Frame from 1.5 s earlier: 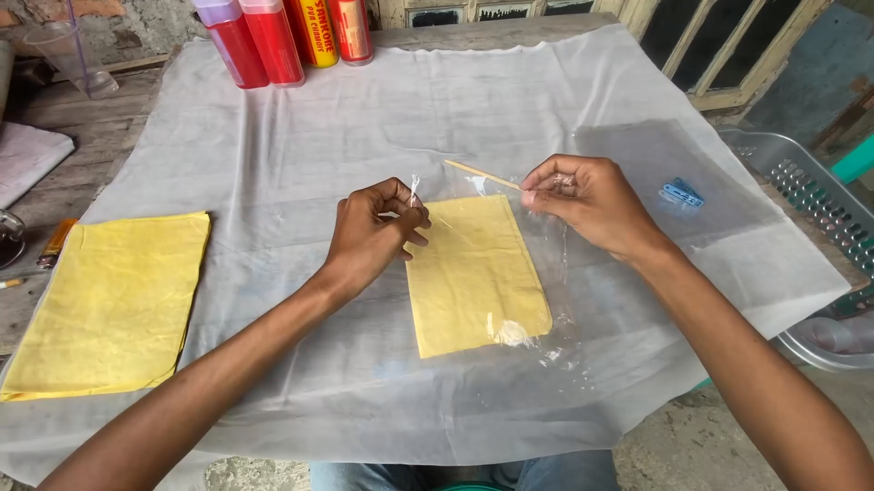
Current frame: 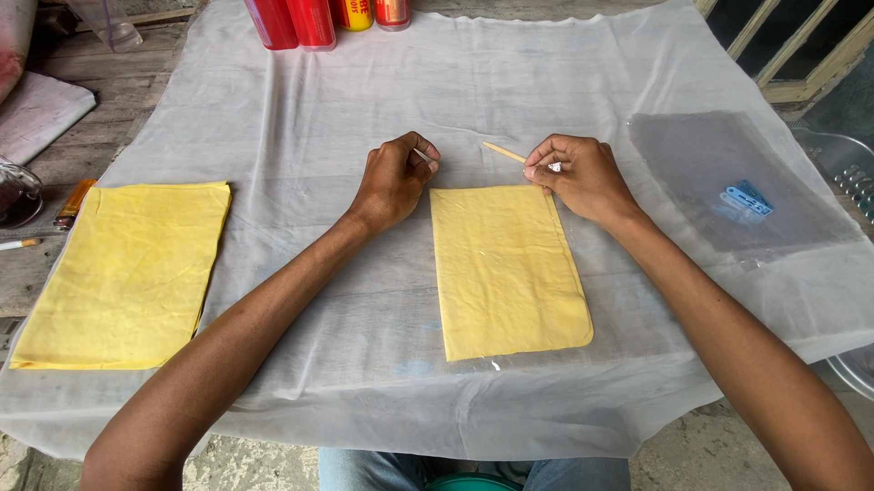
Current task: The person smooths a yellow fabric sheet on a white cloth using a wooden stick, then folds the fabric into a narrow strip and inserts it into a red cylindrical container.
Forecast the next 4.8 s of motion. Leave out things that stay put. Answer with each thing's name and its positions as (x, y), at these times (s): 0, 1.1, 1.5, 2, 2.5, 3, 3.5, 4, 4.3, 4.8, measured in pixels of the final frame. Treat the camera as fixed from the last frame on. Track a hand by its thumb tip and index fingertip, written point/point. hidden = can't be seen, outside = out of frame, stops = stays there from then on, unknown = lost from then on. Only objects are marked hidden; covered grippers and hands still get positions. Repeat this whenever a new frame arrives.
yellow fabric sheet: (508, 271) (508, 273) (503, 246) (478, 23) (467, 224) (469, 244) stops
thin wooden stick: (530, 161) (541, 164) (574, 189) (574, 189) (574, 189) (574, 189) (554, 179) (547, 167) (538, 165) (530, 163)
clear plastic sheet: (508, 267) (508, 270) (506, 249) (476, 43) hidden hidden hidden hidden hidden hidden
left hand: (428, 168)/(436, 162) (450, 204)/(440, 188) (441, 169)/(433, 158) (422, 17)/(402, 4) (406, 296)/(420, 289) (409, 329)/(413, 331) (520, 423)/(542, 336) (548, 406)/(590, 327) (540, 383)/(578, 318) (541, 379)/(555, 307)
right hand: (534, 175)/(529, 164) (526, 205)/(528, 191) (535, 160)/(534, 153) (533, 25)/(545, 6) (540, 287)/(530, 291) (549, 318)/(542, 327) (572, 200)/(572, 191) (571, 189)/(571, 187) stops

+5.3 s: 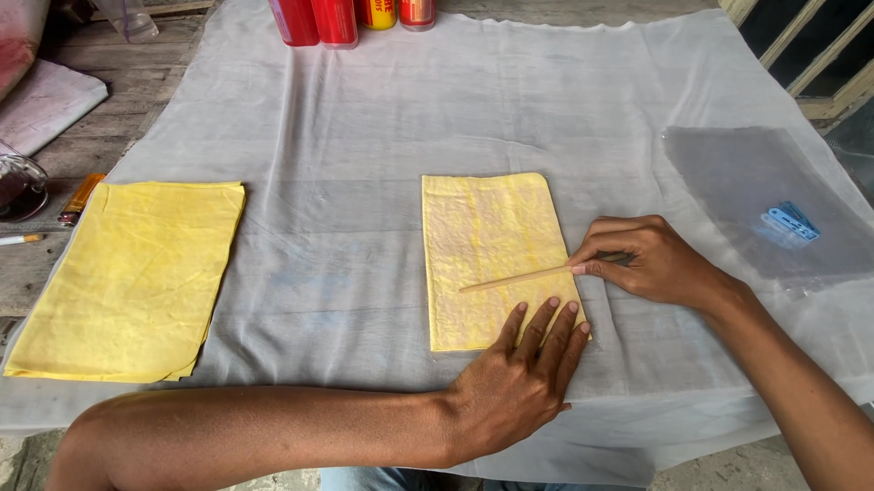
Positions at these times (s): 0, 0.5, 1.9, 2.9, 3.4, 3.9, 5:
thin wooden stick: (534, 274) (552, 209) (571, 185) (465, 220) (508, 168) (469, 252) (486, 232)
left hand: (570, 402)/(587, 329) (569, 405)/(587, 329) (569, 404)/(587, 330) (597, 410)/(589, 324) (596, 413)/(589, 325) stops
right hand: (575, 270)/(570, 270) (592, 219)/(591, 219) (609, 200)/(605, 197) (520, 223)/(516, 221) (551, 177)/(551, 177) (517, 244)/(513, 243) (524, 226)/(521, 222)

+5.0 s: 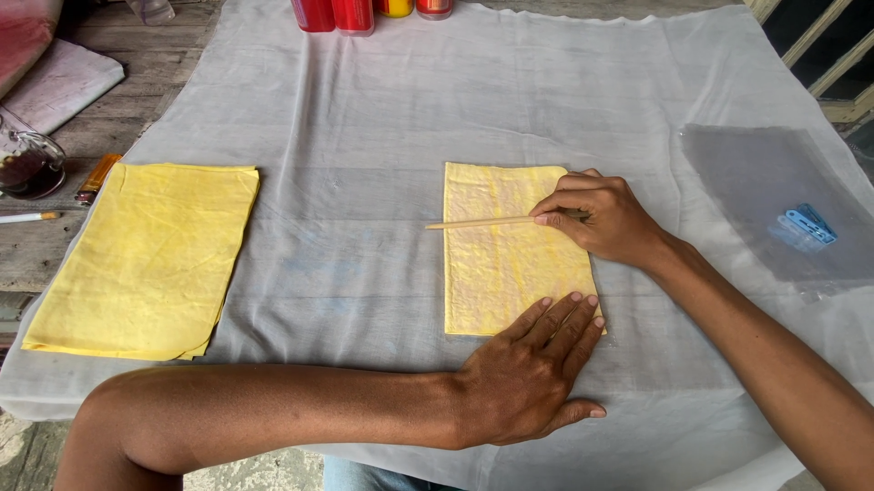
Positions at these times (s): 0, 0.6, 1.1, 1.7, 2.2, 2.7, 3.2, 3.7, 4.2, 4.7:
thin wooden stick: (503, 221) (529, 175) (525, 199) (548, 167) (526, 187) (508, 210) (505, 197) (557, 142) (565, 224) (534, 278)
left hand: (603, 412)/(601, 320) (604, 413)/(601, 321) (603, 407)/(602, 321) (605, 397)/(604, 322) (602, 398)/(605, 321) (603, 397)/(605, 319) (602, 396)/(602, 319) (587, 397)/(594, 324) (529, 314)/(532, 285) (487, 328)/(483, 279)
right hand: (536, 219)/(533, 215) (564, 184)/(564, 182) (557, 199)/(555, 198) (580, 174)/(575, 172) (566, 190)/(561, 191) (542, 210)/(540, 207) (538, 201)/(538, 204) (593, 145)/(587, 152) (602, 242)/(596, 239) (577, 288)/(574, 292)

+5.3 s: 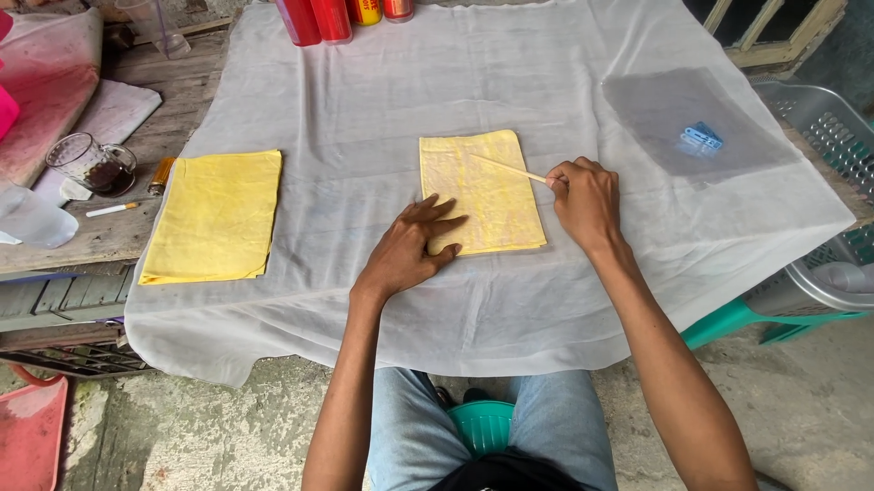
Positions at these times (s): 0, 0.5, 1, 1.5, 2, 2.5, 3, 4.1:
thin wooden stick: (523, 173) (488, 196) (503, 170) (506, 169) (490, 181) (528, 154) (491, 209) (526, 241)
left hand: (458, 251)/(470, 222) (457, 241)/(466, 217) (458, 246)/(467, 219) (459, 245)/(465, 220) (457, 246)/(464, 220) (457, 247)/(466, 220) (420, 174)/(440, 163) (428, 191)/(445, 178)
right hand: (554, 183)/(551, 186) (521, 196)/(517, 199) (535, 176)/(534, 180) (539, 178)/(536, 180) (522, 187)/(522, 190) (562, 162)/(558, 164) (525, 204)/(525, 206) (562, 237)/(557, 244)

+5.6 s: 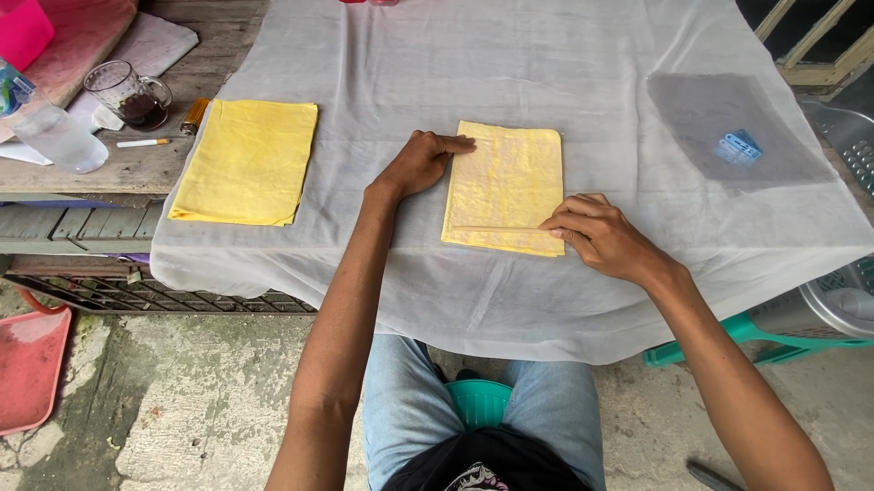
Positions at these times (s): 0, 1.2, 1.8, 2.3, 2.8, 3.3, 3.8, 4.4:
yellow fabric sheet: (505, 187) (511, 173) (511, 175) (515, 177) (516, 171) (517, 171) (521, 171) (525, 175)
thin wooden stick: (513, 229) (489, 185) (502, 220) (532, 204) (522, 173) (517, 165) (540, 137) (495, 194)
left hand: (447, 151)/(479, 146) (466, 167)/(470, 144) (467, 167)/(470, 144) (468, 161)/(476, 141) (539, 256)/(558, 219) (541, 255)/(558, 220) (545, 247)/(559, 221) (543, 241)/(556, 234)
right hand: (553, 230)/(546, 238) (519, 183)/(517, 187) (537, 217)/(528, 224) (569, 210)/(557, 211) (555, 175)/(544, 175) (550, 168)/(544, 169) (570, 144)/(569, 147) (529, 192)/(531, 197)

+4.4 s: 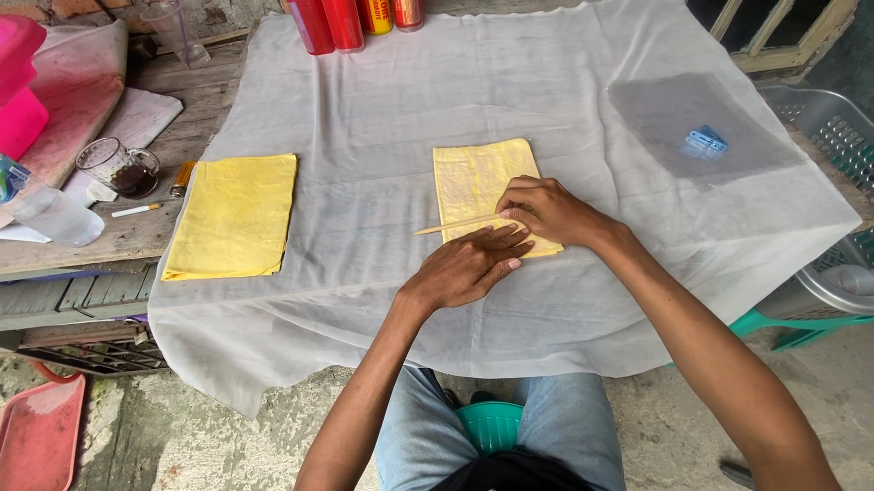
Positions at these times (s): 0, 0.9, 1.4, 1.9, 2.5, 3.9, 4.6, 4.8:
thin wooden stick: (471, 221) (499, 153) (473, 210) (493, 177) (518, 153) (498, 154) (509, 129) (471, 193)
right hand: (503, 215)/(505, 219) (526, 158)/(527, 158) (507, 205)/(505, 206) (520, 182)/(522, 182) (546, 157)/(546, 160) (524, 160)/(528, 161) (543, 142)/(542, 143) (508, 194)/(509, 195)

